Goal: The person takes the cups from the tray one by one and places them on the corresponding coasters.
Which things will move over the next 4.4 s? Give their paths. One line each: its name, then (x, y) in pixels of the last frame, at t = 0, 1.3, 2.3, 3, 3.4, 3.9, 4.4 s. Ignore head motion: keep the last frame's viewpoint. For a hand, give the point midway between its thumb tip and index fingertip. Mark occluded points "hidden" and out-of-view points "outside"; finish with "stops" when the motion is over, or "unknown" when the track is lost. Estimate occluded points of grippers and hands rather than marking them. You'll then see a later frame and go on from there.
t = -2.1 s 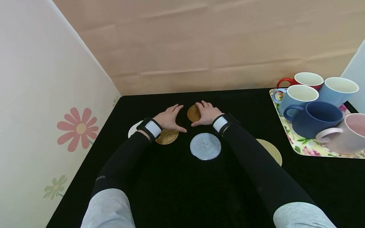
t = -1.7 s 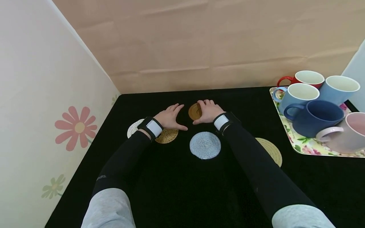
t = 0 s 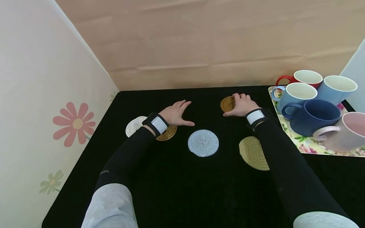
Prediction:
brown wooden coaster: (232, 104) (250, 103) stops
light blue woven coaster: (203, 143) (203, 143) (203, 143) (204, 143) (204, 144) (206, 142) (210, 139)
left hand: (195, 112) (195, 115) (213, 143) (214, 145) (213, 146) (216, 144) (219, 140)
right hand: (233, 104) (250, 103) (238, 124) (238, 127) stops

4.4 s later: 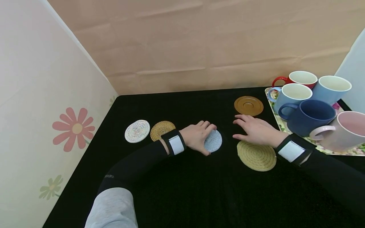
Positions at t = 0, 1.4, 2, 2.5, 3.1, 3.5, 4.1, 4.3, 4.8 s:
light blue woven coaster: (208, 141) (213, 128) (211, 129) (211, 128) (211, 127) (213, 122) (213, 117) (212, 115) (213, 112)
left hand: (217, 141) (214, 128) unknown
right hand: (238, 130) (230, 130) (207, 129) (208, 130) (209, 128) (211, 123) (211, 117) (211, 115) (210, 111)

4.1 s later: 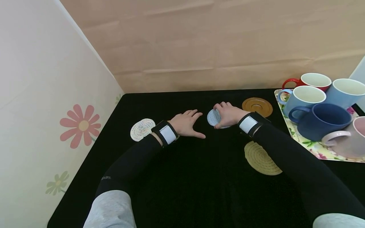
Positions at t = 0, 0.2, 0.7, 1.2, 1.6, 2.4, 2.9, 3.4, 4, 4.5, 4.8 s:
light blue woven coaster: (220, 118) (219, 116) (220, 113) (220, 111) stops
right hand: (218, 118) (217, 115) (217, 112) (218, 109) (218, 108) (218, 108) (219, 121) (220, 138) (196, 143) (188, 135) (189, 134)

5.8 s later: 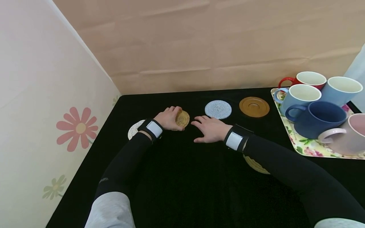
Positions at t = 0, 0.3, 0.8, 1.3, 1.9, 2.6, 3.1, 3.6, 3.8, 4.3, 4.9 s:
golden rattan coaster: (179, 120) (180, 117) (182, 114) stops
left hand: (186, 119) (187, 117) (189, 113) (190, 111) (192, 111) (191, 111) (191, 111) (190, 107) (192, 112) (218, 138) (220, 147)

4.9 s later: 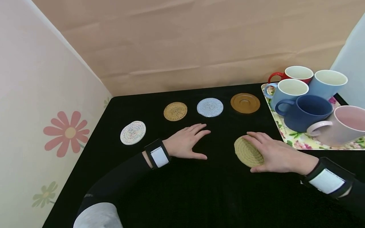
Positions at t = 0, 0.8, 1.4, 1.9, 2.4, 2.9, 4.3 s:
khaki spiral woven coaster: (253, 152) (250, 150) (236, 149) (219, 149) (208, 149) stops
right hand: (250, 155) (248, 155) (234, 153) (218, 153) (207, 154) (220, 151) unknown

